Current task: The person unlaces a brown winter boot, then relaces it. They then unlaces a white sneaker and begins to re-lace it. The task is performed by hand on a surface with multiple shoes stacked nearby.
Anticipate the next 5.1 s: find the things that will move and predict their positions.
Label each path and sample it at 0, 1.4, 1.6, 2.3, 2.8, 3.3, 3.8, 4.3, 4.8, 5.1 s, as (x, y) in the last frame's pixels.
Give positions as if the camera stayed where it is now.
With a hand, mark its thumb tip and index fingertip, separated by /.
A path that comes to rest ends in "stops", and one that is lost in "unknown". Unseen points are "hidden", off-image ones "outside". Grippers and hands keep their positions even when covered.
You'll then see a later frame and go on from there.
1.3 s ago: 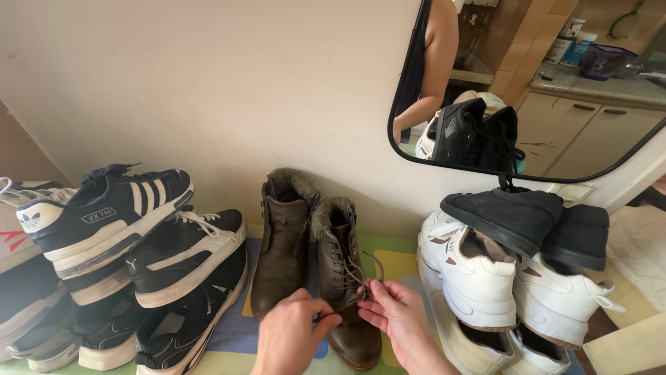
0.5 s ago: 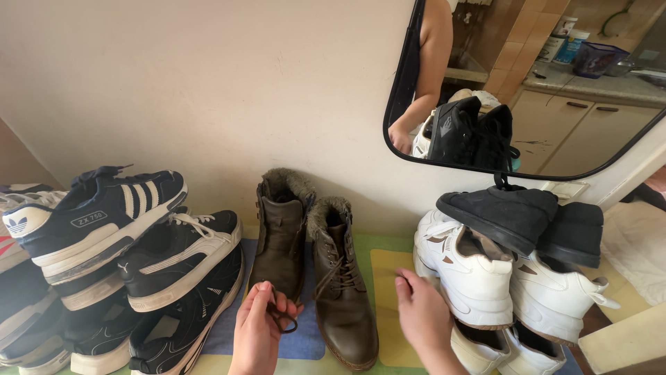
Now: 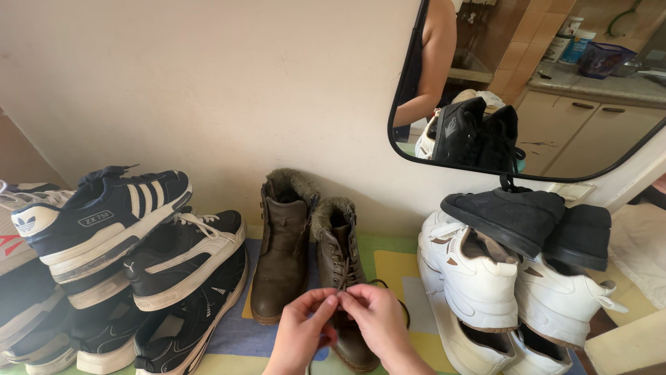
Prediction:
brown shoelace: (344, 285) (343, 278) (343, 281) (351, 291) (346, 279) (346, 279) (345, 277) (344, 270) (344, 262) (345, 263)
left hand: (334, 299)/(337, 294) (345, 363)/(351, 363) (342, 296)/(345, 299) (345, 300)/(340, 299) (329, 234)/(323, 219) (312, 266)/(323, 259) (329, 265)/(328, 259) (322, 265)/(323, 263) (307, 260)/(293, 261) (282, 256)/(274, 256)
right hand: (339, 294)/(338, 299) (349, 283)/(362, 278) (351, 284)/(346, 290) (386, 280)/(380, 255) (352, 237)/(356, 229) (362, 255)/(350, 251) (358, 261)/(352, 258) (362, 270)/(368, 265) (387, 244)/(395, 257) (430, 237)/(431, 263)

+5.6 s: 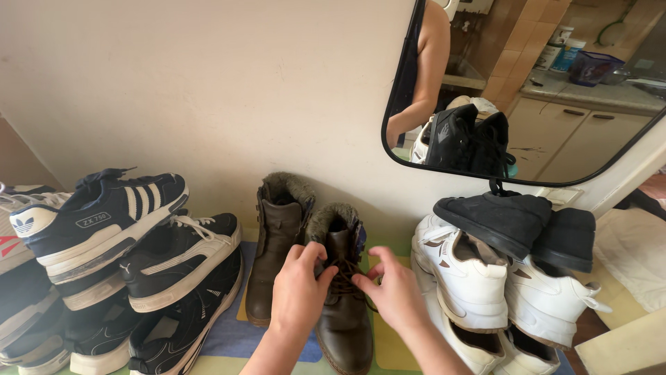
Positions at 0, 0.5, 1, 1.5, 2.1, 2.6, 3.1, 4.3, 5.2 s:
brown shoelace: (346, 279) (347, 284) (345, 284) (346, 282) (339, 273) (336, 275) (340, 279) (346, 285) (337, 289)
left hand: (334, 269)/(322, 259) (302, 268)/(306, 268) (301, 267)/(303, 279) (335, 304)/(326, 291) (340, 318)/(338, 298) (334, 300)/(318, 259) (337, 296)/(320, 265) (333, 286)/(320, 268) (303, 289)/(302, 297)
right hand: (356, 277)/(371, 262) (417, 265)/(408, 269) (390, 270)/(394, 284) (361, 281)/(369, 274) (340, 276)/(345, 273) (330, 289)/(354, 292) (342, 287)/(334, 283) (337, 337)/(339, 314) (347, 316)/(341, 308)

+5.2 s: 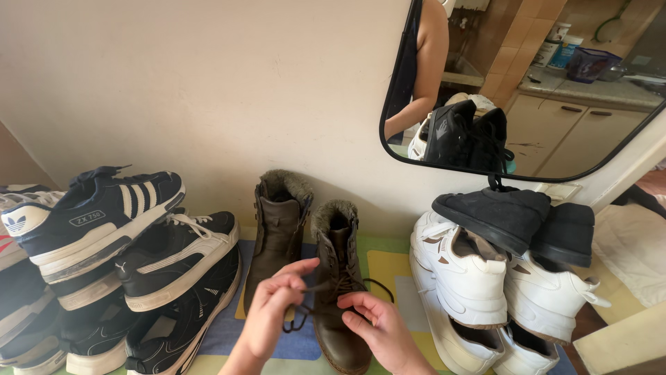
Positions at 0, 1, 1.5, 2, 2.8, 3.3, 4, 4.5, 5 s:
brown shoelace: (335, 288) (344, 281) (344, 292) (342, 305) (343, 296) (345, 287) stops
left hand: (301, 288)/(300, 296) (356, 310)/(316, 249) (349, 307)/(300, 258) (351, 308)/(338, 269) (369, 374)/(361, 363) (321, 282)/(316, 278) (330, 279)/(330, 285) (332, 270)/(323, 273) (308, 282)/(312, 281)
right hand: (345, 315)/(339, 306) (351, 276)/(352, 269) (336, 324)/(355, 317) (345, 356)/(341, 364) (391, 283)/(390, 295) (362, 279)/(362, 270) (341, 291)/(352, 282) (345, 294)/(353, 291) (353, 285)/(357, 285)

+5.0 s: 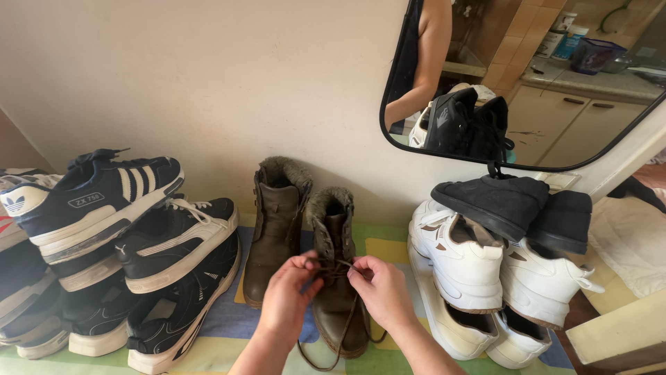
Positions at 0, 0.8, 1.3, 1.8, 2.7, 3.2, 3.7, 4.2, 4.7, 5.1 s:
brown shoelace: (338, 273) (341, 271) (337, 272) (336, 275) (345, 265) (343, 268) (334, 280) (341, 287) (336, 278) (340, 280)
left hand: (305, 268)/(310, 267) (323, 262)/(322, 267) (310, 260)/(296, 259) (287, 252)/(292, 264) (340, 272)/(334, 264) (341, 285)/(338, 251) (327, 273)/(337, 254) (344, 295)/(336, 284) (353, 357)/(358, 353) (349, 300)/(349, 307)
right hand: (350, 271)/(354, 271) (350, 274)/(356, 273) (352, 271)/(356, 270) (354, 273)/(356, 273) (354, 264)/(355, 254) (351, 273)/(350, 265) (334, 297)/(341, 283) (347, 331)/(341, 325) (365, 267)/(353, 270) (351, 305)/(347, 307)

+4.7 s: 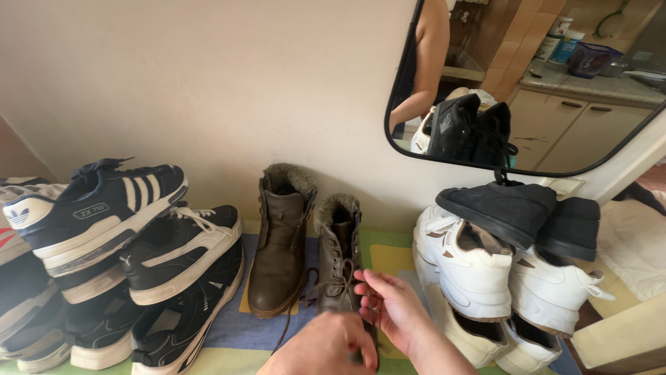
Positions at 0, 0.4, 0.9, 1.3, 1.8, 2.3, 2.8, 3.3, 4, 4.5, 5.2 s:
brown shoelace: (342, 285) (347, 287) (349, 287) (342, 287) (349, 286) (346, 284) (346, 290) (337, 295) (344, 302) (355, 300) (350, 304)
left hand: (363, 366)/(367, 362) (357, 308)/(356, 315) (355, 326)/(356, 329) (362, 346)/(365, 358) (332, 294)/(324, 272) (349, 319)/(349, 299) (362, 342)/(353, 331) (338, 302)/(329, 286) (340, 301)/(330, 285) (336, 292)/(337, 282) (325, 287)/(341, 307)
right hand: (371, 273)/(359, 277) (359, 313)/(355, 314) (365, 290)/(352, 300) (388, 275)/(385, 283) (384, 284)/(391, 270) (358, 279)/(358, 272) (344, 288)/(351, 282) (341, 292)/(353, 288) (348, 309)/(354, 313) (369, 327)/(367, 344) (369, 350)/(370, 357)

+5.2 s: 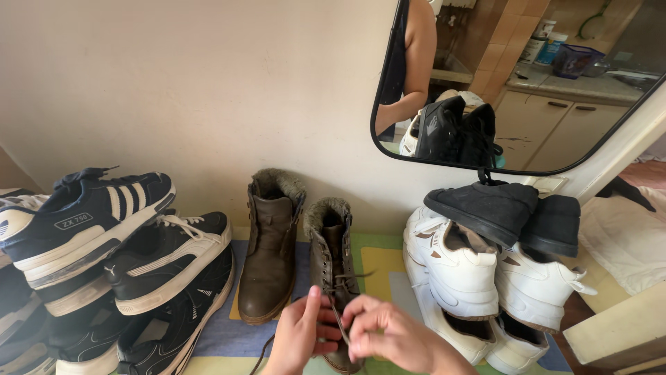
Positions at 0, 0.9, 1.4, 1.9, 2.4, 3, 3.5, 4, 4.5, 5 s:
brown shoelace: (339, 306) (341, 295) (346, 291) (347, 286) (336, 292) (345, 296) (349, 296) (372, 299) (356, 305) (336, 292)
left hand: (315, 290)/(332, 310) (320, 291)/(311, 289) (347, 313)/(312, 261) (347, 319)/(330, 258) (351, 301)/(335, 259) (347, 319)/(341, 307) (349, 318)/(340, 304) (346, 318)/(325, 308) (335, 313)/(316, 293) (317, 278)/(321, 287)
right hand: (357, 351)/(359, 358) (352, 282)/(352, 272) (353, 280)/(353, 275) (356, 289)/(352, 282) (339, 296)/(343, 287) (364, 284)/(362, 288) (360, 290)/(372, 273) (445, 249)/(437, 253) (404, 256)/(405, 256) (346, 298)/(348, 287)

